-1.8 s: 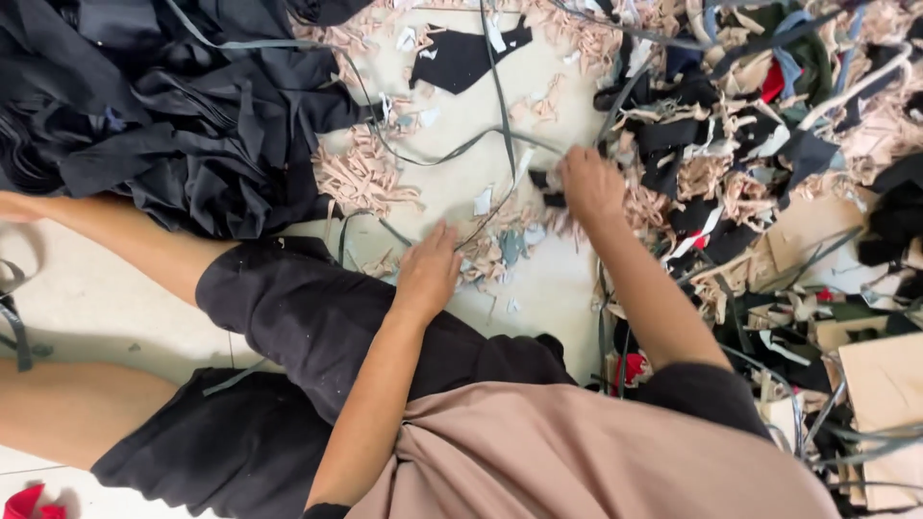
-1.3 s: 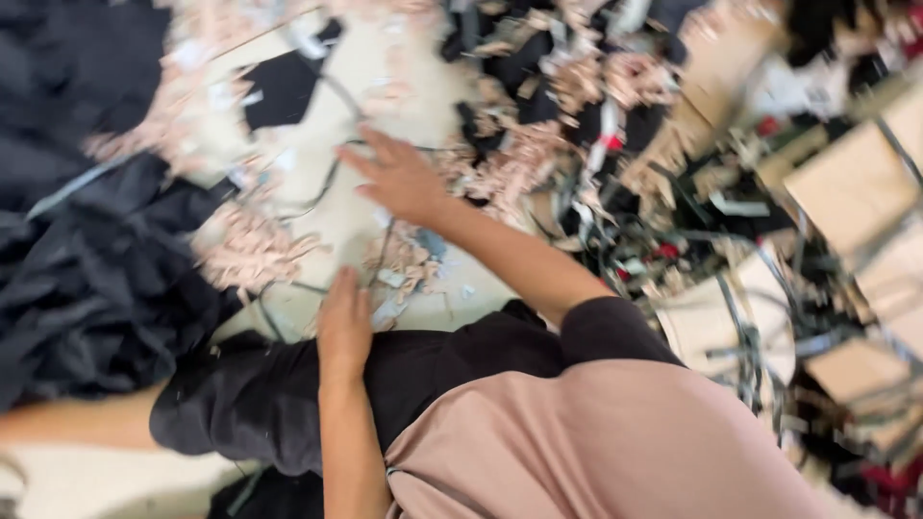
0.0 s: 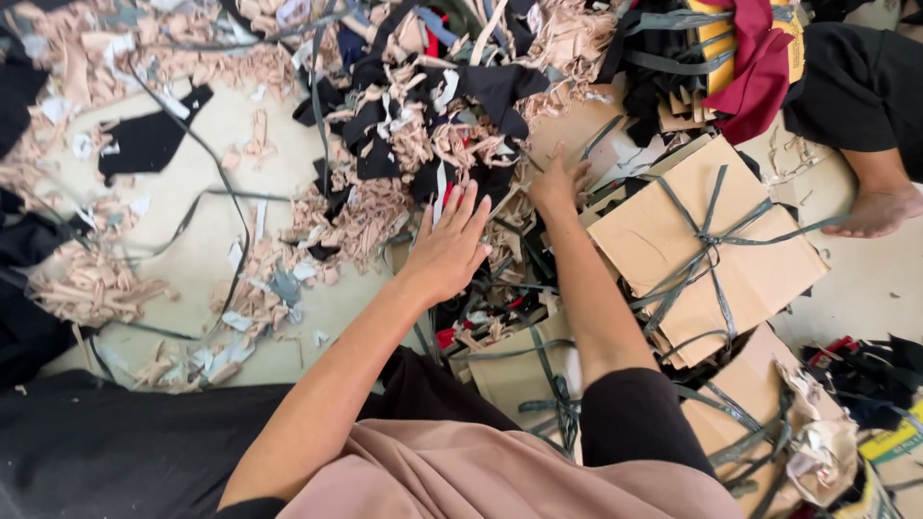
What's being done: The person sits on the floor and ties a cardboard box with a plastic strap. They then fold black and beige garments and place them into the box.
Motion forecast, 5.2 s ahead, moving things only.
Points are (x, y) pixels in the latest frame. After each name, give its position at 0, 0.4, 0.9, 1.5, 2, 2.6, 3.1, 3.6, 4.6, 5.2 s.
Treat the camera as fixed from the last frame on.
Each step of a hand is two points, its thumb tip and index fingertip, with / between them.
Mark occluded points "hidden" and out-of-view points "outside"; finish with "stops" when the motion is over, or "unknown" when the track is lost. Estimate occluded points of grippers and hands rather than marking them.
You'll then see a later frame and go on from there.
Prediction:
cardboard piece with blue 'maam maam' logo: (577, 133) (579, 135) (598, 109) (497, 172) (412, 298) (482, 254) (383, 317) stops
cardboard piece with blue stripe: hidden hidden hidden hidden (313, 258) (347, 281) stops
long grey plastic strap: (242, 223) (242, 223) (242, 223) (242, 223) (242, 223) (242, 223) (242, 223) (242, 223) (198, 227) (211, 227)
left hand: (488, 246)/(489, 203) (374, 252)/(356, 211) (328, 248)/(319, 209) (237, 289)/(240, 255) (330, 322)/(328, 309) (353, 295)/(364, 264) (223, 305)/(224, 287) (163, 336)/(166, 315) (215, 319)/(212, 302) (247, 356)/(217, 344)
right hand: (536, 175)/(564, 143) (577, 142)/(634, 149) (568, 120)/(591, 132) (511, 226)/(515, 120) (380, 411)/(384, 388) (531, 222)/(529, 199) (347, 239)/(346, 243) (120, 262)/(110, 248) (220, 233)/(219, 215) (229, 221)/(208, 210)

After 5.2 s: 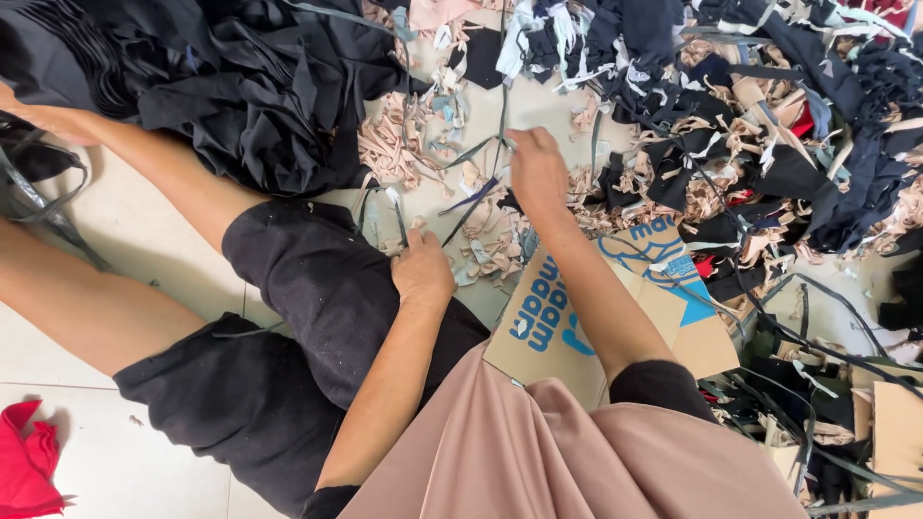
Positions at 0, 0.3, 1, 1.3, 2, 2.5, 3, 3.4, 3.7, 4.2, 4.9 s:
cardboard piece with blue 'maam maam' logo: (577, 320) (577, 320) (577, 320) (575, 308) (572, 319) (567, 209) (510, 161) (506, 156) (500, 172) stops
long grey plastic strap: (500, 151) (498, 160) (510, 171) (503, 173) (510, 70) (510, 70) (510, 70) (510, 70) (510, 70) (510, 70) hidden
left hand: (446, 271)/(430, 247) (444, 268)/(432, 251) (438, 243)/(431, 233) (453, 244)/(451, 230) (514, 295)/(522, 269) (484, 245)/(484, 192) (465, 224)/(448, 168) (476, 227)/(469, 173) (472, 235)/(468, 188) (469, 251)/(469, 200) (448, 179)/(443, 148)
right hand: (515, 155)/(507, 136) (428, 158)/(430, 149) (589, 157)/(595, 155) (604, 244)/(623, 243) (622, 346)/(661, 314) (626, 208)/(647, 172) (500, 213)/(501, 143) (483, 227)/(479, 160) (481, 231)/(483, 160) (494, 247)/(493, 171) outside

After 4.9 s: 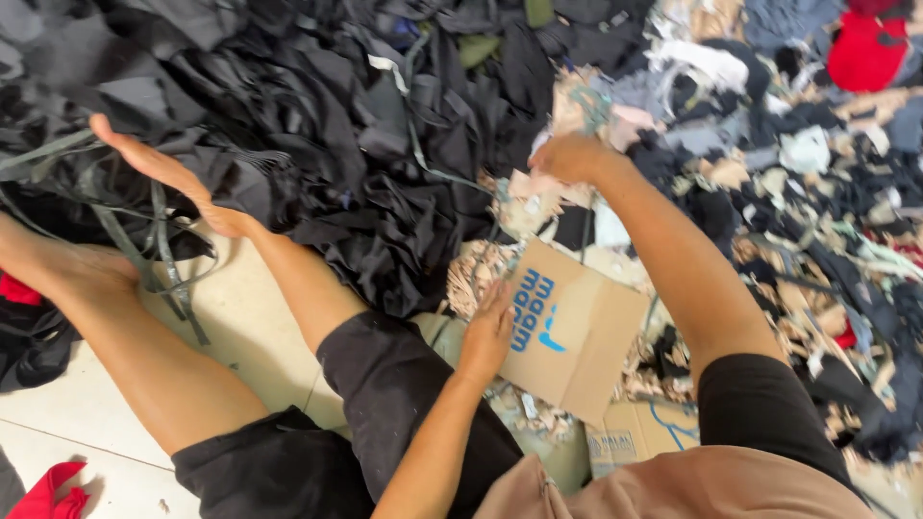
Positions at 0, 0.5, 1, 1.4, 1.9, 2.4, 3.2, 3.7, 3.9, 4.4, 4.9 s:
black fabric strip: hidden (510, 71) (361, 245) (366, 333) (472, 270) (221, 431) (440, 332) (412, 314) (210, 394) (405, 326) (486, 356)
black fabric strip: hidden hidden (372, 229) (378, 324) (499, 257) (246, 434) (452, 328) (437, 313) (230, 399) (415, 318) (503, 350)
left hand: (510, 313)/(509, 285) (497, 286)/(500, 268) (322, 334)/(362, 306) (343, 373)/(340, 330) (414, 359)/(379, 306) outside/(59, 502) (459, 367)/(423, 299) (372, 368)/(358, 312) (125, 447)/(21, 390) (431, 357)/(433, 325) (493, 378)/(490, 354)
right hand: (537, 164)/(533, 168) (509, 77)/(515, 75) (366, 323)/(362, 325) (454, 343)/(422, 366) (499, 275)/(534, 252) (376, 333)/(384, 291) (480, 302)/(461, 294) (479, 258)/(468, 238) (465, 89)/(449, 94) (438, 365)/(461, 356) (556, 339)/(582, 352)

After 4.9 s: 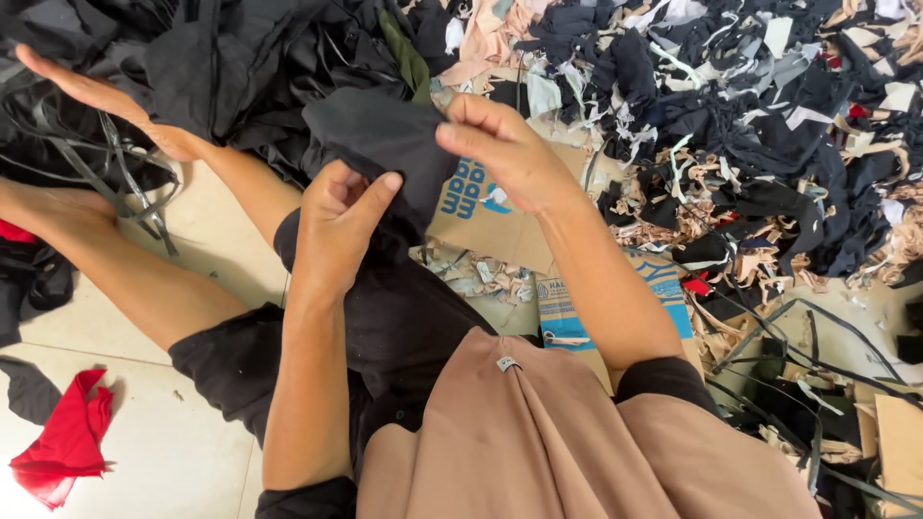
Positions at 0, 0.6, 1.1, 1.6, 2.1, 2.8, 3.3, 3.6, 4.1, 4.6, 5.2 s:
black fabric strip: (382, 159) (505, 72) (490, 190) (516, 120) (519, 119) (477, 157) (478, 157) (479, 155) (489, 152) (491, 164) (485, 193)
black fabric strip: (397, 151) (527, 58) (508, 182) (548, 78) (546, 90) (527, 139) (517, 154) (516, 155) (519, 132) (568, 154) (580, 125)
right hand: (438, 131)/(470, 145) (593, 27)/(607, 46) (566, 211)/(550, 212) (592, 81)/(620, 79) (487, 181)/(496, 167) (530, 209)/(522, 211) (554, 227)/(545, 227) (568, 238)/(559, 228) (544, 256)/(542, 240) (643, 246)/(649, 238) (522, 221)/(521, 263)

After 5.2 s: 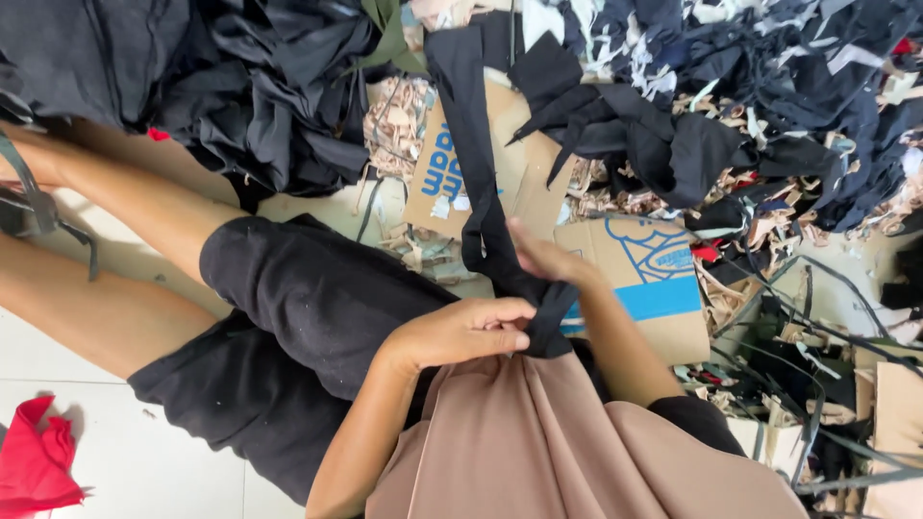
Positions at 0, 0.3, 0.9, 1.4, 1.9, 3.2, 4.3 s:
black fabric strip: (483, 187) (522, 163) (511, 126) (479, 165) (459, 166) (463, 148) (463, 148)
black fabric strip: (627, 130) (627, 130) (627, 130) (627, 130) (627, 130) (579, 227) (511, 200)
left hand: (525, 338)/(532, 335) (477, 317)/(485, 283) (465, 247)/(443, 201) (455, 261)/(434, 189) (430, 247)/(436, 229) (506, 254)/(514, 224) (454, 220)/(473, 195)
right hand: (521, 210)/(518, 255) (562, 95)/(533, 75) (501, 185)/(504, 191) (480, 260)/(459, 241) (490, 122)/(492, 129) (625, 182)/(604, 190) (527, 270)/(517, 265)

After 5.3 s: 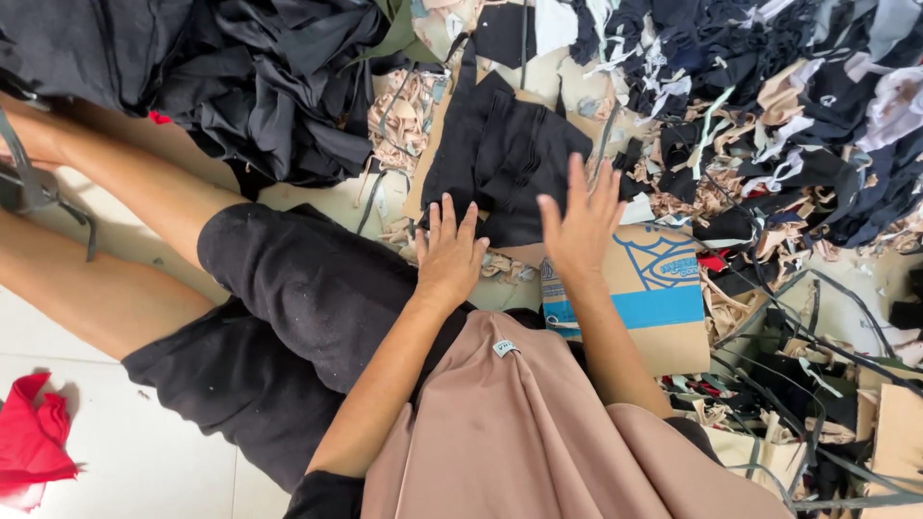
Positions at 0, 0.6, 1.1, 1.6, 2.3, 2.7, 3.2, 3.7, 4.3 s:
black fabric strip: (526, 170) (528, 148) (523, 159) stops
bunch of beige and grey fabric scraps: outside outside outside outside outside outside outside (760, 75) (518, 175)
left hand: (483, 238)/(470, 207) (472, 232)/(452, 204) (490, 226)/(475, 189) (486, 228)/(470, 197) (497, 88)/(482, 18) (457, 100)/(439, 53) (479, 92)/(452, 43) (574, 97)/(554, 19) (479, 216)/(454, 179)
right hand: (541, 197)/(572, 155) (480, 184)/(497, 145) (502, 207)/(520, 163) (503, 159)/(525, 114) (474, 6)/outside outside outside (761, 13)/outside (508, 222)/(518, 161)

